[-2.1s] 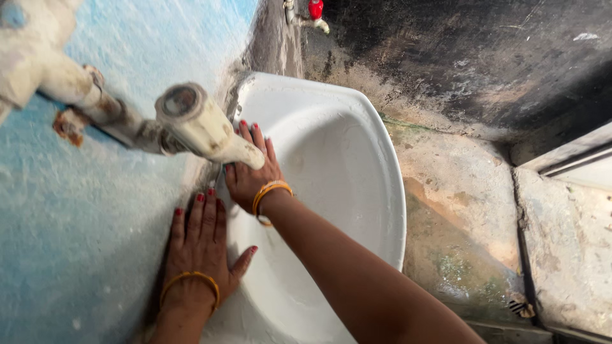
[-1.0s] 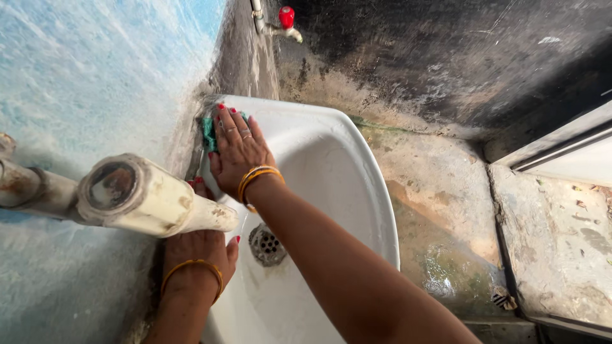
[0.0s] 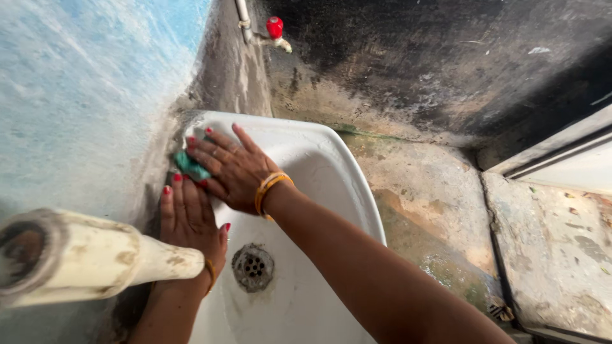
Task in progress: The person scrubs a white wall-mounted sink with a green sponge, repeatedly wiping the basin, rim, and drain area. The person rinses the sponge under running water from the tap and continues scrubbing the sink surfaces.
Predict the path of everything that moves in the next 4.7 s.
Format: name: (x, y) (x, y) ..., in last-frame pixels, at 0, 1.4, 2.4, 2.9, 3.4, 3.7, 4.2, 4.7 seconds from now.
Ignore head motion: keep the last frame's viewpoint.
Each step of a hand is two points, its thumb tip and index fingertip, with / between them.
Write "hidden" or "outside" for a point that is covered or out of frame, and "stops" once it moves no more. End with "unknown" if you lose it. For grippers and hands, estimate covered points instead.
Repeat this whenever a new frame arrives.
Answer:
green sponge: (191, 166) (298, 143) (334, 160) (331, 162) (349, 204) (361, 233) (362, 260) (359, 250)
left hand: (225, 226)/(194, 185) (257, 187)/(230, 128) (347, 177)/(340, 139) (368, 182)/(359, 171) (367, 214)/(365, 194) (384, 274)/(380, 244) (385, 312)/(381, 274) (378, 307)/(378, 270)
right hand: (205, 181)/(193, 149) (296, 166)/(314, 127) (327, 173)/(337, 174) (328, 196)/(331, 187) (326, 222)/(327, 189) (336, 270)/(343, 234) (333, 308)/(344, 267) (331, 292)/(358, 247)

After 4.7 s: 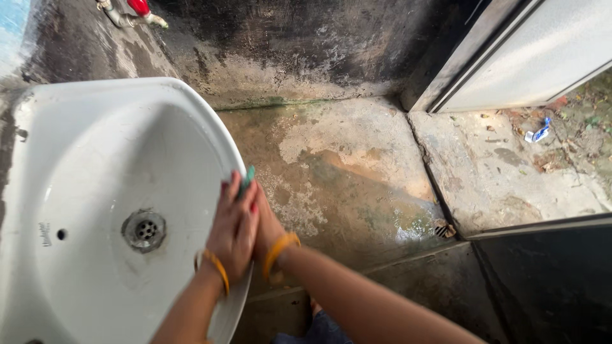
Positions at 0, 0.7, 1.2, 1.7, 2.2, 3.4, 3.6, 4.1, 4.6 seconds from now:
green sponge: (248, 180) (259, 249) (239, 311) (240, 306) outside outside outside outside outside
left hand: (252, 212)/(252, 184) (246, 290)/(231, 255) (144, 278)/(192, 268) (168, 287)/(181, 268) (170, 275)/(180, 263) outside/(36, 329) outside/(21, 325) outside/(26, 324) outside/(56, 318)
right hand: (230, 223)/(247, 177) (238, 266)/(269, 233) (219, 325)/(262, 296) (219, 321)/(264, 291) outside/(180, 327) outside outside outside outside

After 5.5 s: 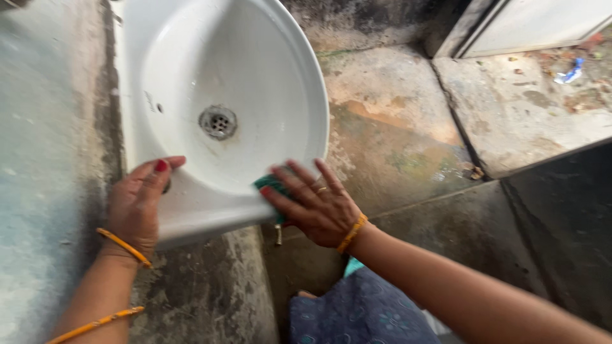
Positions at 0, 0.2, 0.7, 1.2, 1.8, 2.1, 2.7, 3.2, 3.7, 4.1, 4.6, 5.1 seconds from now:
green sponge: (272, 188) (284, 177) (280, 222) (303, 218) (299, 148) (298, 124) (296, 76) (266, 54) (253, 48) (271, 62) (290, 52) (293, 54)
left hand: (166, 165)/(182, 164) (164, 165)/(180, 161) (168, 174)/(177, 166) (303, 180)/(289, 149) (325, 124)/(309, 95) (334, 87)/(313, 65) (295, 32)/(294, 52) outside/(257, 23) outside outside outside outside
right hand: (282, 224)/(261, 194) (284, 202)/(298, 160) (304, 198)/(270, 193) (306, 181)/(278, 179) (318, 135)/(289, 143) (317, 86)/(289, 98) (307, 71)/(290, 92) (274, 60)/(271, 61) (264, 43)/(262, 56) (275, 58)/(268, 68) (284, 45)/(283, 64) (291, 49)/(298, 68)

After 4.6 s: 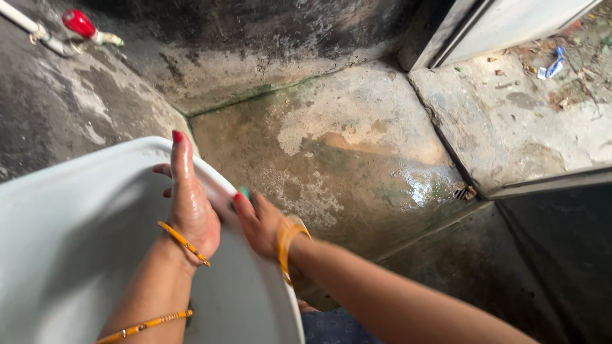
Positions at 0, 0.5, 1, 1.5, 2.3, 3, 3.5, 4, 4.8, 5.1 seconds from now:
green sponge: (245, 194) (252, 177) hidden hidden (192, 136) hidden hidden (94, 151) (62, 153) (148, 145)
left hand: (172, 145)/(187, 141) (133, 134)/(171, 141) (78, 115)/(144, 126) (150, 111)/(121, 123) (120, 178)/(50, 132) (112, 190)/outside (123, 192)/outside (136, 205)/(28, 142) (83, 203)/outside (136, 235)/(51, 169)
right hand: (235, 197)/(239, 202) (248, 179)/(262, 184) (214, 140)/(219, 154) (171, 135)/(166, 134) (113, 131)/(134, 149) (29, 139)/(56, 140) outside/(9, 170) (100, 159)/(97, 119) (62, 221)/(33, 186) (151, 177)/(134, 120)

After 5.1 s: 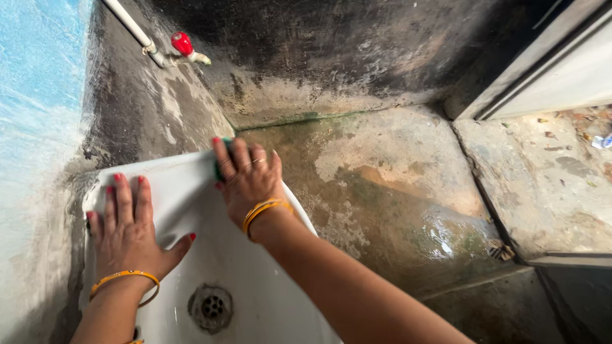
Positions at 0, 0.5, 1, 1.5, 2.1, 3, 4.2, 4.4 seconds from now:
green sponge: (222, 161) (282, 209) hidden hidden hidden (22, 310) outside outside
left hand: (193, 239)/(139, 171) (200, 266)/(157, 208) outside outside outside outside unknown
right hand: (218, 189)/(215, 138) (287, 236)/(295, 191) outside outside outside outside/(29, 324) outside outside

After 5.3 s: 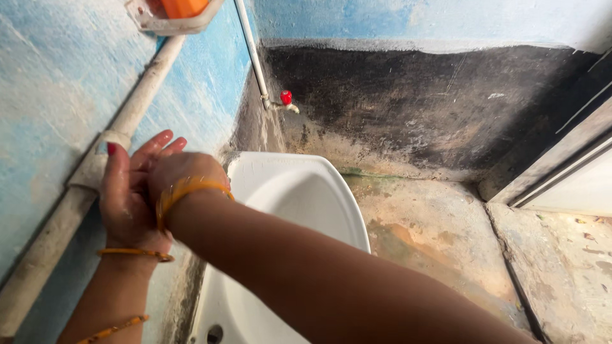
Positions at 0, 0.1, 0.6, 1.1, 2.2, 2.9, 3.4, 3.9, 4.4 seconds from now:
green sponge: (188, 169) (187, 168) (182, 160) hidden (208, 193) (186, 170) (155, 199) (149, 178) (192, 164)
left hand: (99, 143)/(169, 130) (96, 143)/(171, 130) (132, 152)/(176, 131) (185, 162)/(167, 127) (202, 160)/(198, 139) (171, 152)/(168, 125) (112, 169)/(161, 148) (106, 170)/(159, 154) (170, 167)/(171, 147)
right hand: (167, 211)/(168, 181) (155, 182)/(167, 170) (191, 151)/(187, 160) (193, 165)/(186, 167) (212, 176)/(195, 184) (208, 173)/(207, 173) (159, 198)/(165, 177) (146, 187)/(169, 173) (188, 169)/(199, 167)

